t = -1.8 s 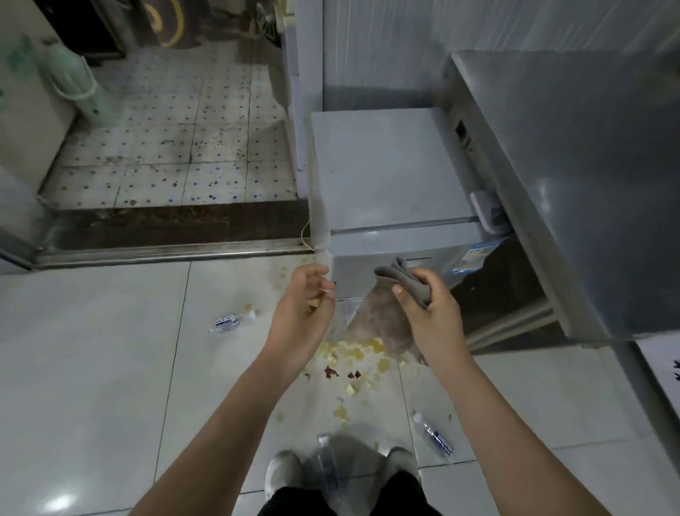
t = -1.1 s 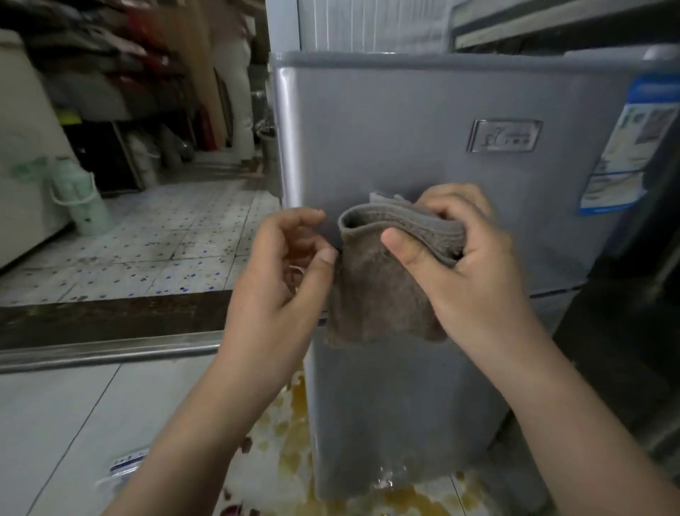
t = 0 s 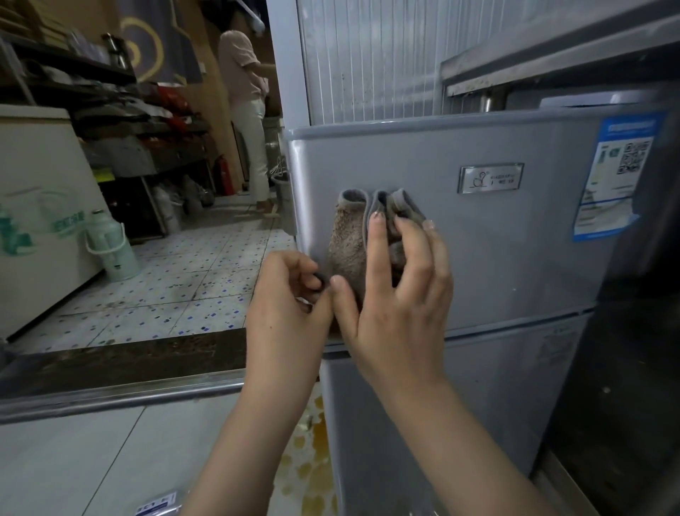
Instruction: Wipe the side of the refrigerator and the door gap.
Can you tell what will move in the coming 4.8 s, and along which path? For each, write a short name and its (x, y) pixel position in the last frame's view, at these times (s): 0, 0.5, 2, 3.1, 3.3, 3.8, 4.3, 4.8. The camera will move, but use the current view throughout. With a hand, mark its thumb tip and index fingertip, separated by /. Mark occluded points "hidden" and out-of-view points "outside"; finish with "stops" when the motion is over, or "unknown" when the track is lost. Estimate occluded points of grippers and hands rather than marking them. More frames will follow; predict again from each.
gray-brown rag: (363, 236) (354, 215) (416, 277) (531, 208) (536, 203) (567, 189) (548, 273) (525, 278)
left hand: (335, 282)/(321, 271) (324, 276)/(322, 263) (371, 318)/(376, 268) (433, 259)/(428, 237) (448, 250)/(447, 226) (450, 250)/(452, 229) (460, 254)/(455, 235) (451, 260)/(454, 246)
right hand: (343, 264)/(379, 214) (356, 202)/(364, 175) (418, 268)/(421, 243) (540, 186)/(564, 162) (550, 191)/(576, 162) (609, 159)/(624, 142) (557, 256)/(579, 235) (538, 263)/(558, 244)

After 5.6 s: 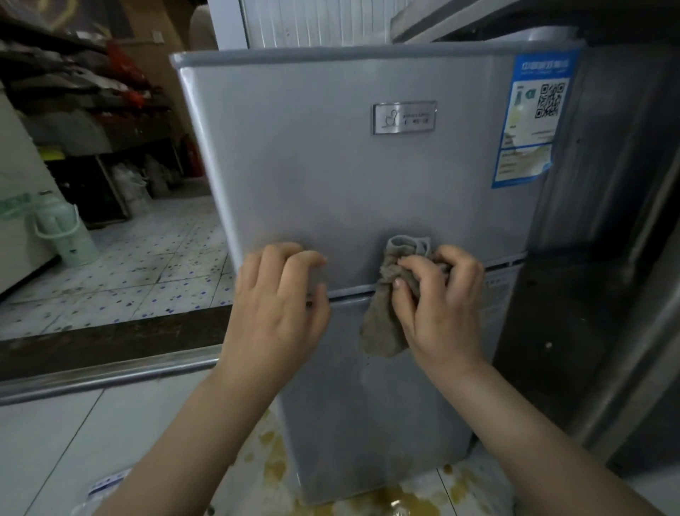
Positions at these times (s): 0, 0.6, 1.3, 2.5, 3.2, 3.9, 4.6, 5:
gray-brown rag: (391, 293) (305, 353) (296, 324) (366, 379) (405, 355) (451, 355) (461, 363) (466, 311)
left hand: (317, 278)/(315, 254) (281, 387)/(279, 364) (275, 391)/(270, 376) (318, 386)/(312, 359) (361, 378)/(351, 352) (389, 382)/(390, 343) (392, 363)/(393, 334) (392, 364)/(394, 336)
right hand: (398, 271)/(412, 252) (300, 340)/(292, 329) (298, 301)/(291, 289) (367, 369)/(350, 359) (413, 343)/(407, 325) (461, 345)/(465, 334) (475, 351)/(478, 344) (482, 297)/(488, 292)

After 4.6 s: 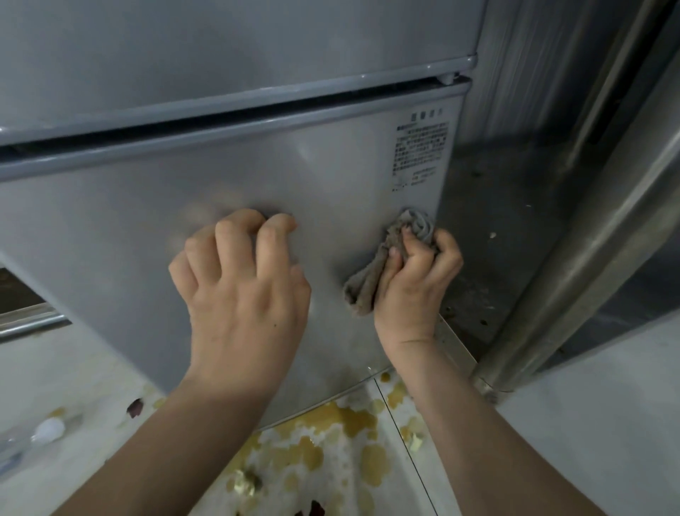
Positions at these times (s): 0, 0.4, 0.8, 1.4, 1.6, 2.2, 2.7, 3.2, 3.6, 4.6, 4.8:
gray-brown rag: (385, 259) (384, 176) (377, 284) (200, 320) (171, 333) (262, 397) (244, 360) (252, 394) (273, 400) (304, 385) (332, 363)
left hand: (281, 266)/(273, 221) (282, 268)/(273, 223) (284, 291)/(285, 239) (136, 417)/(136, 383) (144, 412)/(139, 381) (173, 424)/(170, 389) (193, 431)/(197, 384) (204, 439)/(203, 396) (217, 447)/(217, 402) (243, 421)/(230, 375) (255, 415)/(245, 370)
right hand: (402, 240)/(407, 230) (407, 150)/(416, 140) (392, 271)/(402, 257) (209, 301)/(189, 288) (183, 311)/(147, 307) (233, 410)/(217, 411) (242, 343)/(229, 344) (243, 394)/(232, 392) (236, 413)/(227, 409) (303, 367)/(316, 359) (350, 339)/(362, 328)

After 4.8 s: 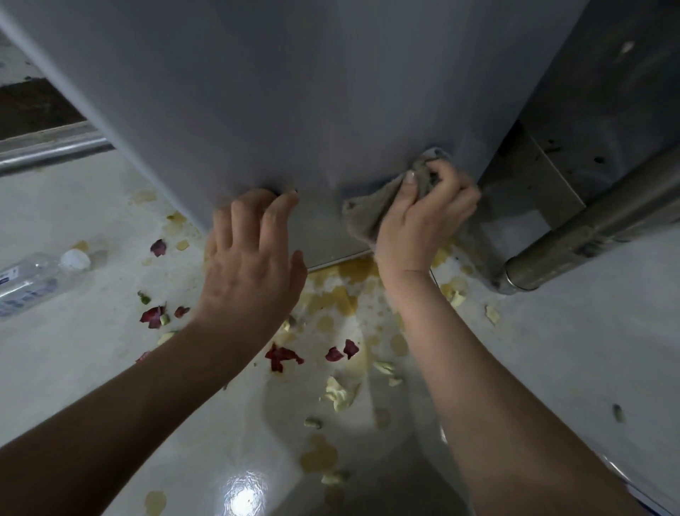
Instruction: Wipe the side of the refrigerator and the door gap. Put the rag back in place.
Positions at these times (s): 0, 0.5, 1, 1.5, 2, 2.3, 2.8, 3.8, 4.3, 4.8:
gray-brown rag: (385, 202) (372, 208) (383, 219) (392, 184) (405, 204) (452, 105) (429, 84) (410, 194) hidden hidden
left hand: (294, 248)/(280, 195) (303, 250)/(297, 195) (309, 256)/(316, 205) (317, 252)/(324, 202) (323, 250)/(330, 201) (332, 230)/(344, 171) (320, 229)/(325, 170) (389, 160)/(385, 106) unknown
right hand: (413, 171)/(428, 160) (423, 172)/(430, 179) (457, 205)/(447, 209) (466, 154)/(464, 159) (473, 174)/(467, 177) (521, 69)/(516, 68) (512, 27)/(503, 33) (464, 82)/(491, 54) unknown

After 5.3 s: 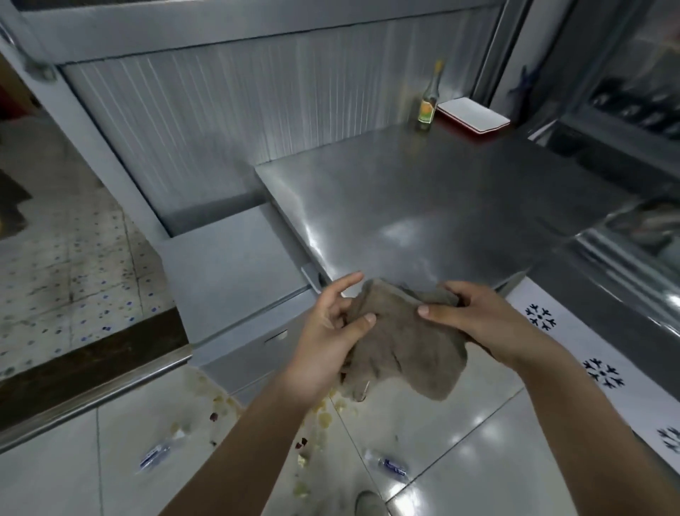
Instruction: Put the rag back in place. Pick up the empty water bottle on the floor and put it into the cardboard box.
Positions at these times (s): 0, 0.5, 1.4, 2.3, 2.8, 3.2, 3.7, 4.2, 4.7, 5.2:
gray-brown rag: (402, 340) (393, 311) (398, 301) stops
empty clear water bottle with blue label: hidden outside outside outside outside outside outside outside outside (350, 494)
left hand: (373, 318)/(367, 278) (362, 305)/(351, 285) (276, 360)/(265, 339) outside outside outside outside outside outside (366, 506)/(346, 501)
right hand: (414, 315)/(416, 310) (382, 285)/(386, 260) (354, 312)/(363, 278) outside/(375, 469) outside/(379, 507) outside outside/(347, 515) outside/(345, 510) (365, 508)/(369, 489) (387, 485)/(391, 459)

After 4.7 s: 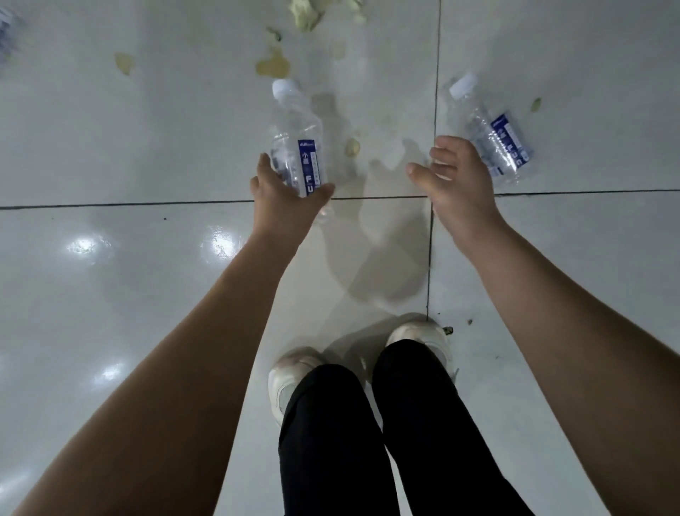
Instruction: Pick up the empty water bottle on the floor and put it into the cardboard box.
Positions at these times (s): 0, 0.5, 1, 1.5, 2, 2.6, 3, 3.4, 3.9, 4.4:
empty clear water bottle with blue label: (299, 152) (383, 126) (391, 124) (462, 61) hidden hidden hidden hidden hidden hidden
empty clear water bottle with blue label: (491, 133) (484, 130) (472, 139) (586, 98) hidden hidden hidden hidden hidden hidden
left hand: (339, 184)/(272, 156) (408, 165)/(363, 139) (420, 166)/(371, 139) (525, 131)/(418, 77) unknown
right hand: (407, 164)/(432, 139) (469, 161)/(512, 122) (454, 165)/(486, 165) (579, 122)/(581, 127) unknown

